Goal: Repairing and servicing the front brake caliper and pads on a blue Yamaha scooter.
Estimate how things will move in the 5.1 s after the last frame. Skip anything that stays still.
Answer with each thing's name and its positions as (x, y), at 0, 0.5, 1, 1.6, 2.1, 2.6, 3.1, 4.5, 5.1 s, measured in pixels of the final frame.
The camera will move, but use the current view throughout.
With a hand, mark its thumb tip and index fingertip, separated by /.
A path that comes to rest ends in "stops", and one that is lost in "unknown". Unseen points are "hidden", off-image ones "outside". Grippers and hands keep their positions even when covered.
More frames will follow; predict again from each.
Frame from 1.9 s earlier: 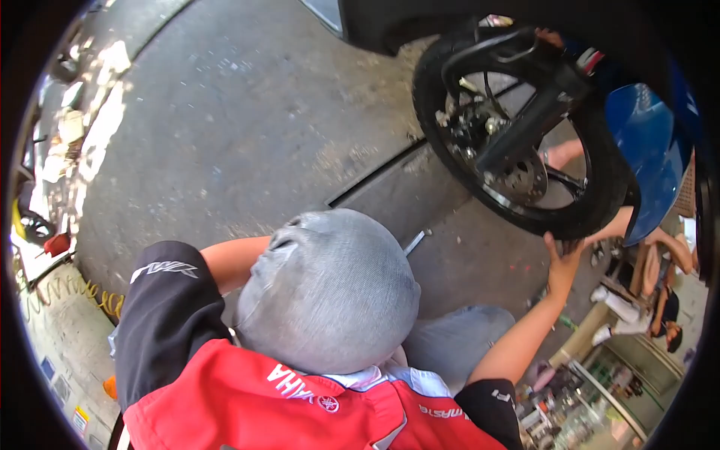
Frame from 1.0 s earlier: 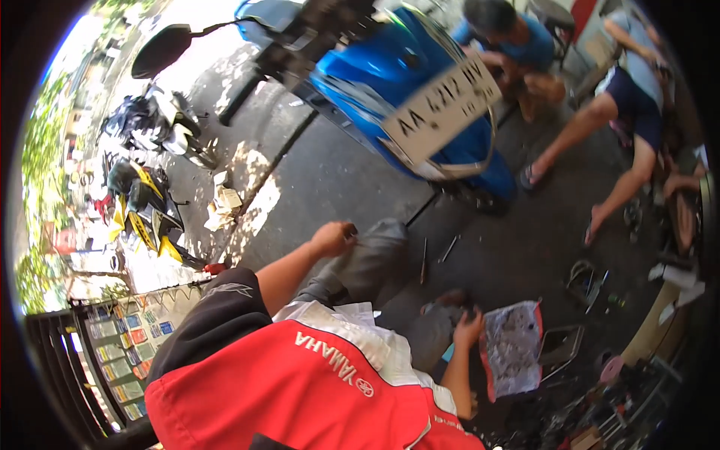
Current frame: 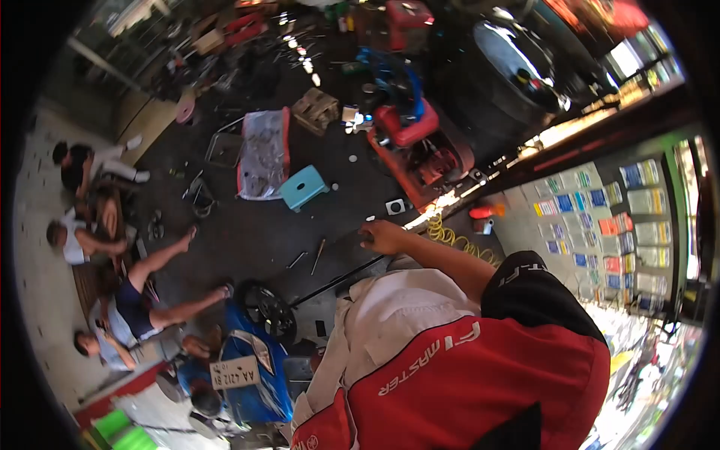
small brake fluid bottle with white neck: hidden (542, 98) (528, 93) (361, 301) (315, 336) (289, 315) (304, 301) (314, 265) (315, 285)
red bottle cap: hidden (536, 87) (529, 90) (365, 295) hidden hidden hidden (296, 313) (296, 313)
left hand: (320, 347)/(317, 345) (308, 299)/(301, 298) (346, 299)/(334, 298) (357, 306)/(340, 312) (307, 340)/(310, 348) (283, 318)/(280, 319) (296, 321)/(300, 319) (323, 272)/(315, 269) (319, 279)/(309, 281)
right hand: (362, 247)/(363, 235) (531, 103)/(537, 108) (525, 93)/(528, 89) (368, 306)/(340, 302) (323, 344)/(307, 342) (303, 313)/(289, 312) (306, 306)/(298, 301) (317, 273)/(309, 264) (324, 259)/(314, 260)

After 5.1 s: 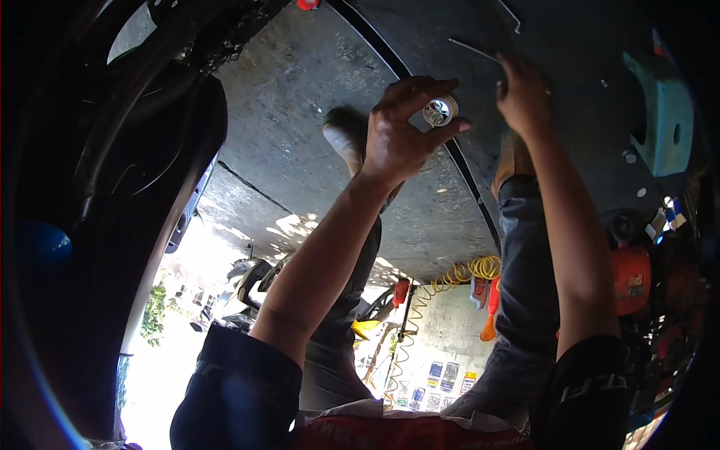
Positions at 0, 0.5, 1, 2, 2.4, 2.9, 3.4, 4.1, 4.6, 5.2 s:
small brake fluid bottle with white neck: (438, 111) (400, 292) hidden outside outside outside outside outside outside outside
wooden-handled screwdriver: (495, 58) (597, 241) hidden hidden outside outside outside outside hidden hidden
left hand: (463, 130)/(456, 87) (443, 317)/(411, 281) unknown
right hand: (502, 83)/(501, 54) (586, 241)/(577, 193) unknown

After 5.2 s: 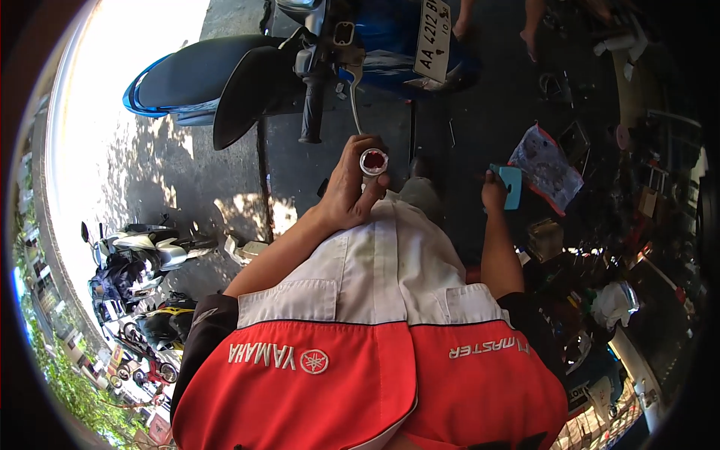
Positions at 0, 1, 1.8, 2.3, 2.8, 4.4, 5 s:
small brake fluid bottle with white neck: (374, 162) (391, 176) (408, 94) (383, 26) (381, 25) (382, 19) (432, 83)
wooden-handled screwdriver: (494, 175) (422, 146) hidden hidden hidden hidden hidden
left hand: (386, 177)/(382, 149) (404, 184)/(386, 153) (395, 126)/(365, 96) (294, 200)/(295, 200) (316, 220)/(314, 223) (317, 215)/(314, 217) (314, 213)/(311, 216)
right hand: (490, 169)/(488, 175) (451, 162)/(452, 159) (403, 117)/(406, 80) (381, 40)/(380, 14) (380, 35)/(372, 9) (379, 29)/(369, 3) (422, 99)/(423, 74)

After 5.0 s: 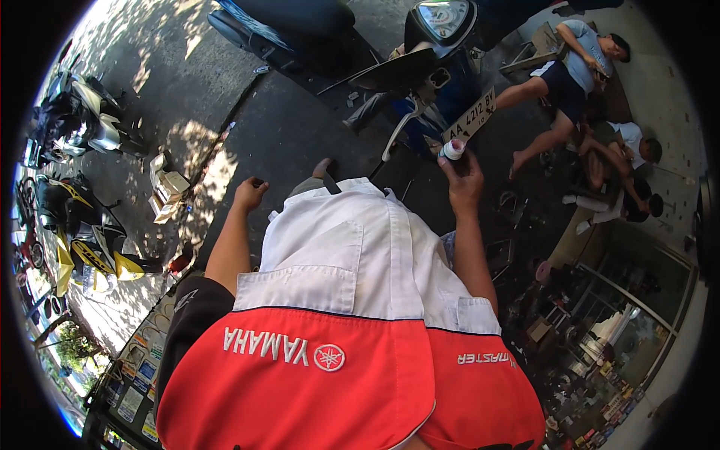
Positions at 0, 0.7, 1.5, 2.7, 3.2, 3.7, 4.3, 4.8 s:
small brake fluid bottle with white neck: (456, 154) (441, 204) (446, 197) (448, 201) (448, 199) (449, 195) (452, 193) (456, 192)
left hand: (267, 184)/(261, 184) (309, 165)/(300, 161) (295, 180)/(288, 177) (297, 180)/(288, 177) (297, 179)/(289, 176) (298, 178)/(290, 174) (301, 178)/(293, 175) (304, 175)/(296, 172)
right hand: (441, 160)/(453, 144) (428, 208)/(441, 194) (433, 202)/(446, 187) (436, 205)/(449, 191) (436, 204)/(449, 190) (437, 200)/(449, 186) (440, 197)/(453, 184) (443, 196)/(456, 183)

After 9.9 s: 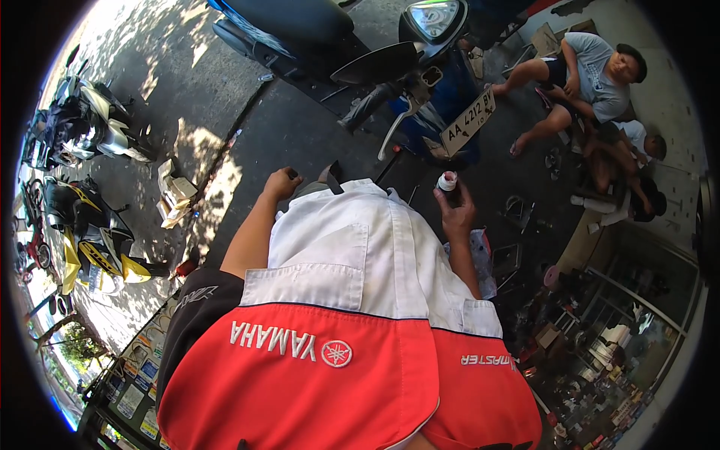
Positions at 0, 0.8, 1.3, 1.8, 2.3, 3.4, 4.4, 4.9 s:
small brake fluid bottle with white neck: (449, 187) (449, 185) (448, 186) (447, 186) (447, 185) (457, 188) (474, 208) (468, 220)
left hand: (302, 179)/(294, 176) (301, 179)/(294, 176) (301, 179)/(294, 177) (301, 179)/(293, 176) (301, 178)/(294, 176) (387, 146)/(381, 129) (392, 130)/(404, 137) (390, 132)/(405, 136)
right hand: (436, 191)/(450, 177) (436, 191)/(449, 177) (435, 191)/(449, 177) (435, 190)/(449, 177) (435, 189)/(449, 175) (444, 194)/(457, 178) (461, 215)/(473, 196) (455, 229)/(468, 210)

